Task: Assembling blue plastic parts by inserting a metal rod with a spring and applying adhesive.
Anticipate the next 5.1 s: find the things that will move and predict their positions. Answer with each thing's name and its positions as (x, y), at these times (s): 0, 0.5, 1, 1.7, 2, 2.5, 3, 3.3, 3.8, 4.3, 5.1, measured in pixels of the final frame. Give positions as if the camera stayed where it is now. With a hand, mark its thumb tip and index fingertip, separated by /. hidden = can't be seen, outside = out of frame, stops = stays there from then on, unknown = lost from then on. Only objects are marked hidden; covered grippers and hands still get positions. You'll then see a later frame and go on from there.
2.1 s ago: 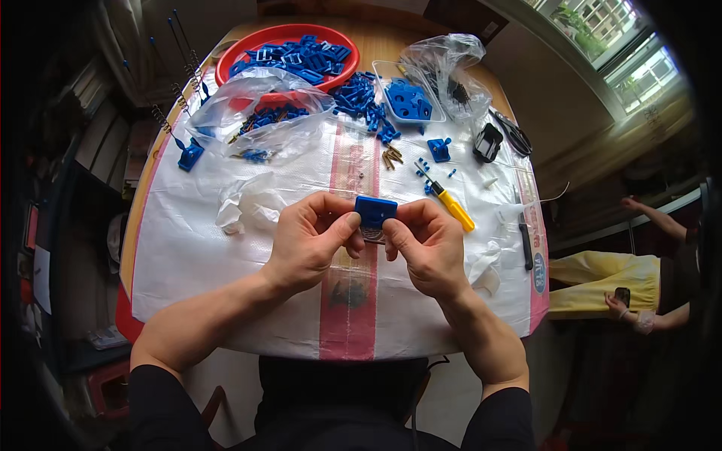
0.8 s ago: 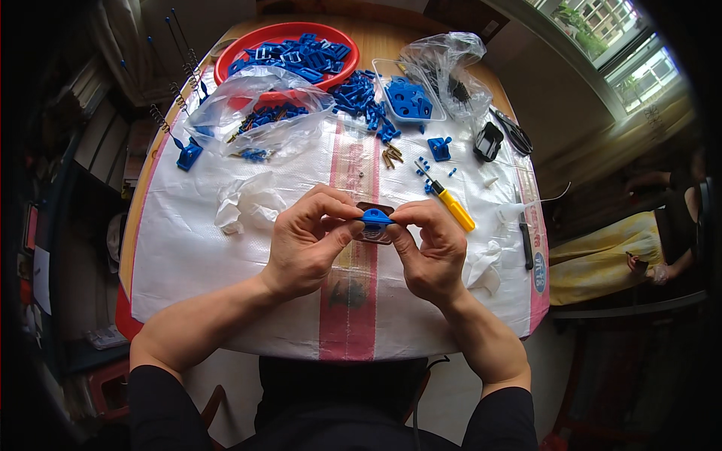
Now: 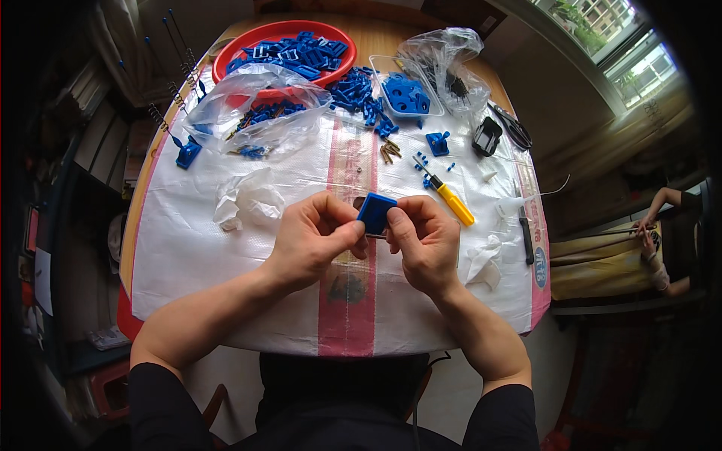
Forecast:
blue square plastic base: (376, 213) (373, 217) (373, 217) (364, 209) (370, 207) (365, 204) (364, 202) (366, 205) (369, 203) (369, 210) (373, 208)
left hand: (361, 225)/(356, 220) (357, 221)/(359, 210) (358, 226)/(360, 217) (348, 201)/(353, 195) (355, 211)/(357, 192) (346, 202)/(350, 185) (345, 196)/(348, 188) (348, 202)/(353, 188) (358, 216)/(367, 190) (356, 217)/(362, 198) (353, 218)/(352, 208)
right hand: (390, 214)/(391, 212) (383, 221)/(388, 213) (383, 225)/(391, 214) (382, 219)/(380, 209) (386, 214)/(382, 208) (388, 211)/(375, 202) (390, 212)/(376, 198) (389, 212)/(379, 198) (385, 219)/(386, 188) (391, 218)/(390, 213) (387, 216)/(394, 204)

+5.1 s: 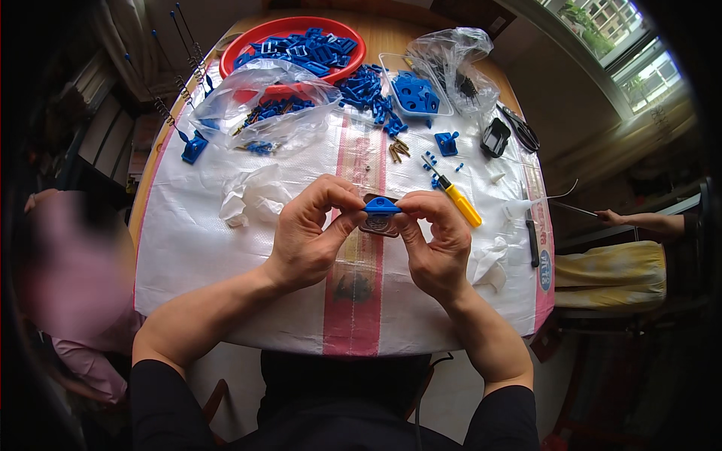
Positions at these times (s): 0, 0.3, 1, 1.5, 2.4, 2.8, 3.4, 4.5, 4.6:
blue square plastic base: (381, 207) (381, 219) (370, 198) (373, 196) (382, 211) (388, 214) (384, 217) (380, 238) (379, 233)
left hand: (361, 218)/(360, 208) (362, 213)/(362, 201) (357, 205)/(361, 176) (367, 219)/(370, 171) (371, 232)/(382, 191) (369, 237)/(385, 194) (366, 226)/(382, 198) (371, 231)/(370, 229) (368, 226)/(369, 223)
right hand: (395, 216)/(402, 205) (400, 215)/(400, 210) (397, 212)/(383, 212) (398, 212)/(384, 210) (401, 211)/(396, 204) (408, 206)/(403, 205) (403, 210)/(399, 208) (385, 235)/(394, 230) (386, 232)/(395, 224)

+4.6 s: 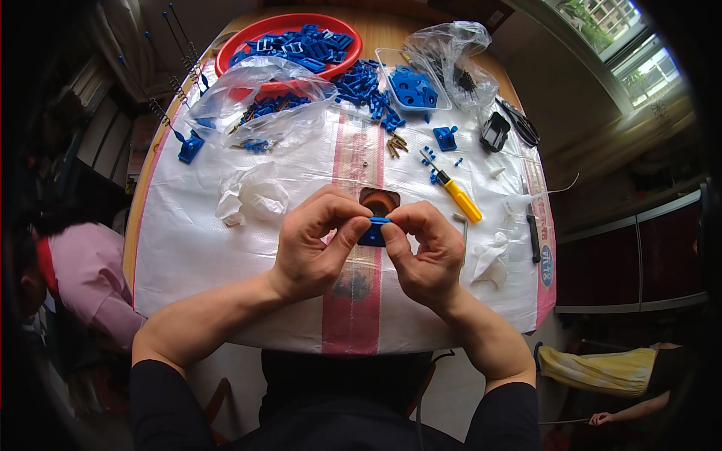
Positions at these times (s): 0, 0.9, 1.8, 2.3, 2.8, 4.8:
blue square plastic base: (376, 230) (369, 208) (370, 206) (376, 215) (372, 206) (344, 179)
left hand: (365, 223)/(366, 220) (355, 209)/(359, 200) (351, 204)/(352, 196) (358, 216)/(358, 208) (356, 202)/(366, 182) (345, 179)/(347, 160)
right hand: (383, 228)/(392, 220) (383, 223)/(388, 209) (384, 221)/(389, 209) (392, 215)/(395, 209) (380, 228)/(391, 214) (408, 205)/(432, 167)

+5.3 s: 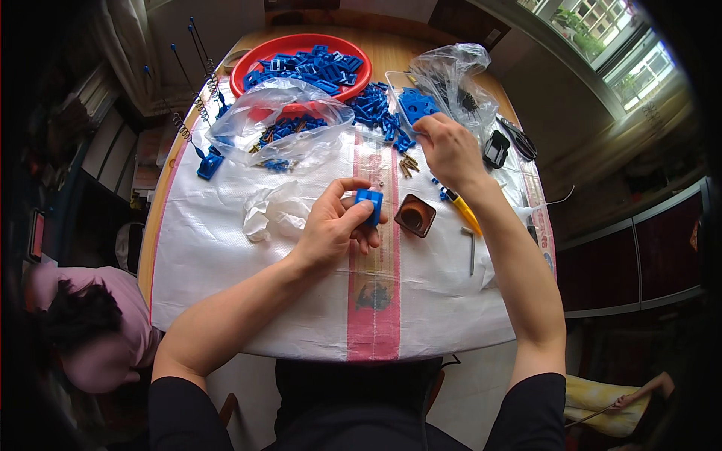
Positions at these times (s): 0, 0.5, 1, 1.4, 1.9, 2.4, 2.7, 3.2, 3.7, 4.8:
blue square plastic base: (368, 206) (374, 213) (365, 198) (373, 203) (375, 205) (376, 210) (378, 208) (379, 211) (371, 198) (385, 210)
small blue plastic peg: hidden hidden hidden (413, 176) (400, 204) (388, 218) (385, 218) (385, 218) (357, 190) (369, 193)
left hand: (369, 202)/(369, 186) (381, 211)/(379, 191) (371, 208)/(369, 184) (378, 213)/(375, 183) (379, 218)/(378, 179) (377, 223)/(387, 197) (377, 221)/(377, 187) (378, 225)/(383, 197) (367, 199)/(369, 190) (372, 202)/(380, 196)
right hand: (423, 137)/(420, 130) (409, 128)/(406, 122) (403, 117)/(405, 107) (425, 184)/(429, 177) (411, 224)/(412, 210) (396, 238)/(402, 227) (390, 239)/(395, 229) (390, 239)/(396, 227) (454, 183)/(459, 179) (412, 218)/(412, 207)

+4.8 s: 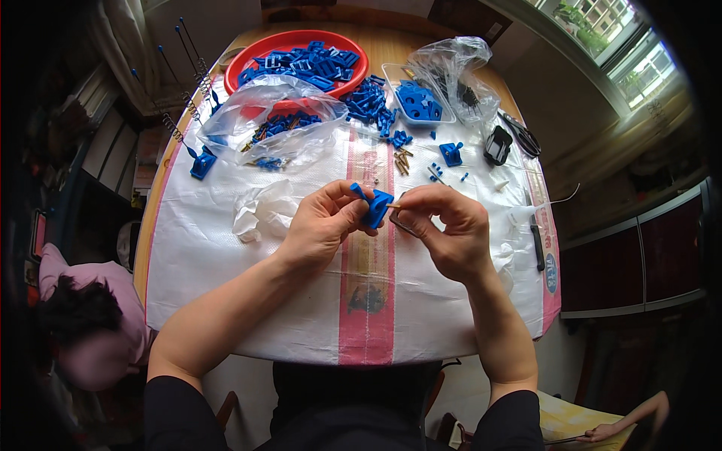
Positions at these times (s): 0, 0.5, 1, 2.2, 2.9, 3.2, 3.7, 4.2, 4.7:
blue square plastic base: (377, 209) (376, 214) (377, 211) (381, 214) (382, 224) (379, 216) (378, 212) (379, 210) (428, 178)
small blue plastic peg: (360, 192) (365, 199) (367, 205) (371, 216) (372, 217) (369, 212) (389, 217) (384, 216) (437, 173)
left hand: (363, 201)/(372, 194) (366, 206)/(374, 198) (366, 210)/(375, 202) (370, 220)/(375, 208) (371, 224)/(379, 215) (369, 218)/(381, 203) (372, 220)/(374, 182) (377, 228)/(370, 184) (316, 174)/(323, 143)
right hand: (405, 218)/(404, 206) (398, 225)/(401, 216) (393, 230)/(400, 222) (393, 226)/(399, 220) (393, 228)/(403, 225) (391, 231)/(395, 220) (392, 225)/(397, 216) (389, 226)/(394, 204) (439, 182)/(440, 163)

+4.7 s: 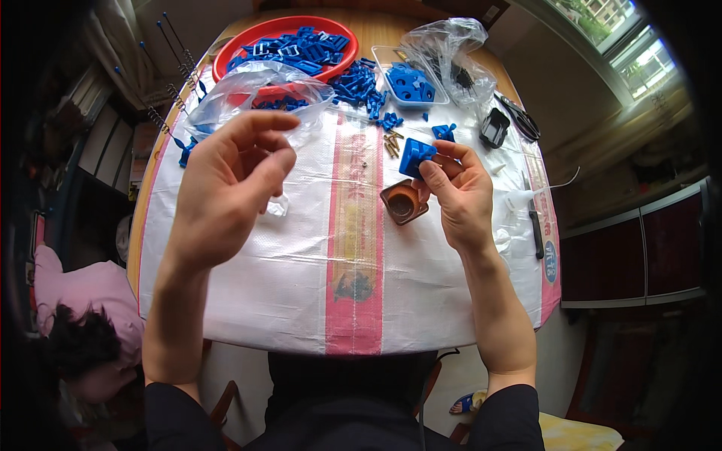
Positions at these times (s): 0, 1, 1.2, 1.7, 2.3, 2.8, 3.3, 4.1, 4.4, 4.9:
blue square plastic base: (416, 159) (405, 162) (390, 170) (386, 174) (382, 176) (382, 180) (382, 182) (379, 181) (374, 182) (346, 161)
small blue plastic peg: (426, 154) (414, 158) (396, 174) (391, 177) (369, 192) (384, 188) (386, 185) (374, 174) (371, 175) (333, 146)
left hand: (291, 157)/(299, 125) (375, 173)/(378, 160) (370, 177)/(375, 168) (362, 175)/(365, 172) (362, 176)/(369, 174) (366, 187)/(370, 175) (365, 185)/(373, 177) (363, 188)/(370, 167) (361, 188)/(365, 169) (328, 163)/(333, 150)
right hand: (428, 163)/(430, 143) (416, 168)/(415, 151) (407, 174)/(407, 161) (398, 185)/(401, 174) (387, 199)/(392, 188) (397, 193)/(397, 182) (393, 194)/(396, 182) (392, 191)/(398, 181) (387, 196)/(391, 188) (464, 186)/(474, 183)

